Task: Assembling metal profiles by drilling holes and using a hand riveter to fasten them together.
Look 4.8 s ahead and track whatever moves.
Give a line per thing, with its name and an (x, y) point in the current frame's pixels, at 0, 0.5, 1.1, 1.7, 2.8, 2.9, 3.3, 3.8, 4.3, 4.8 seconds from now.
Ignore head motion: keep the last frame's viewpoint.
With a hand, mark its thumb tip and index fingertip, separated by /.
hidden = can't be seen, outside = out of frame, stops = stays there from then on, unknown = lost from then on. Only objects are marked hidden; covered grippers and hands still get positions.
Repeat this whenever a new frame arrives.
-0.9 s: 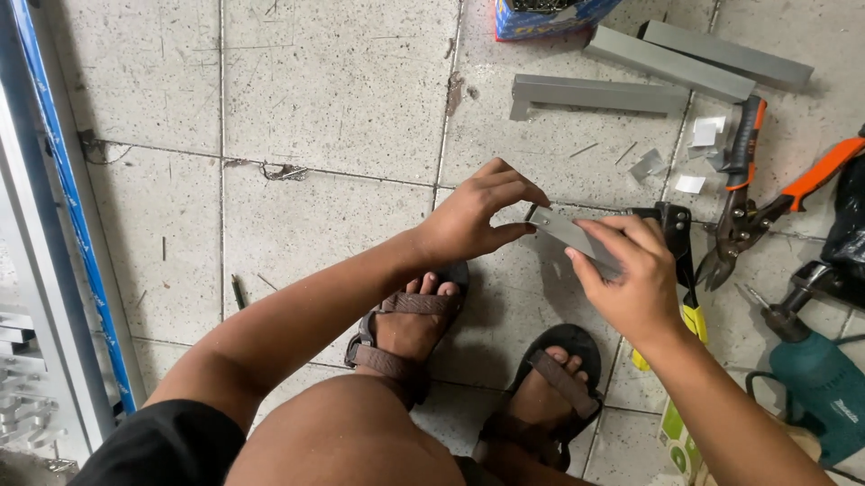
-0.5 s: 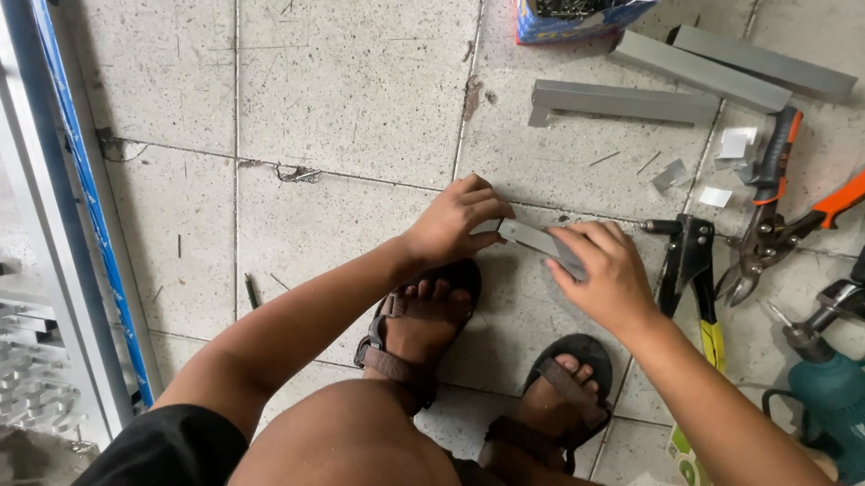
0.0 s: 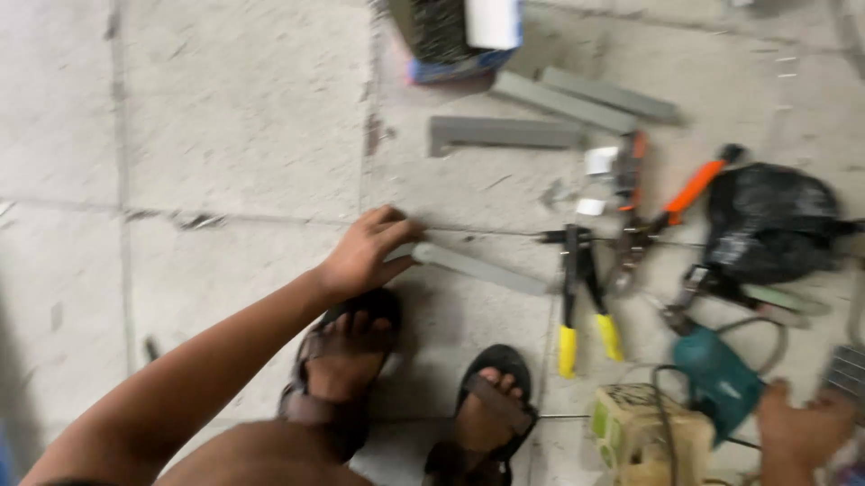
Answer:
grey metal profile: (480, 269) (452, 259) (440, 280) (445, 291) (439, 290) (440, 291) (442, 293) (436, 291) (428, 281) (431, 285)
teal electric drill: (714, 371) (802, 408) outside (645, 385) (370, 295) (383, 302) (346, 291) (127, 192) (201, 194) (262, 218)
left hand: (413, 261)/(423, 232) (390, 257)/(400, 232) (380, 269)/(388, 245) (401, 283)/(393, 263) (398, 289)/(399, 265) (399, 291)/(400, 266) (405, 294)/(403, 269) (401, 295)/(401, 271) (400, 285)/(404, 276) (397, 287)/(405, 277)
right hand: (789, 380)/(820, 398) (705, 371)/(682, 387) (684, 413)/(728, 376) (796, 363)/(770, 388) (627, 440)/(607, 370) (632, 468)/(607, 367) (624, 435)/(601, 365) (588, 418)/(537, 295) (560, 382)/(518, 328) (567, 395)/(528, 358)

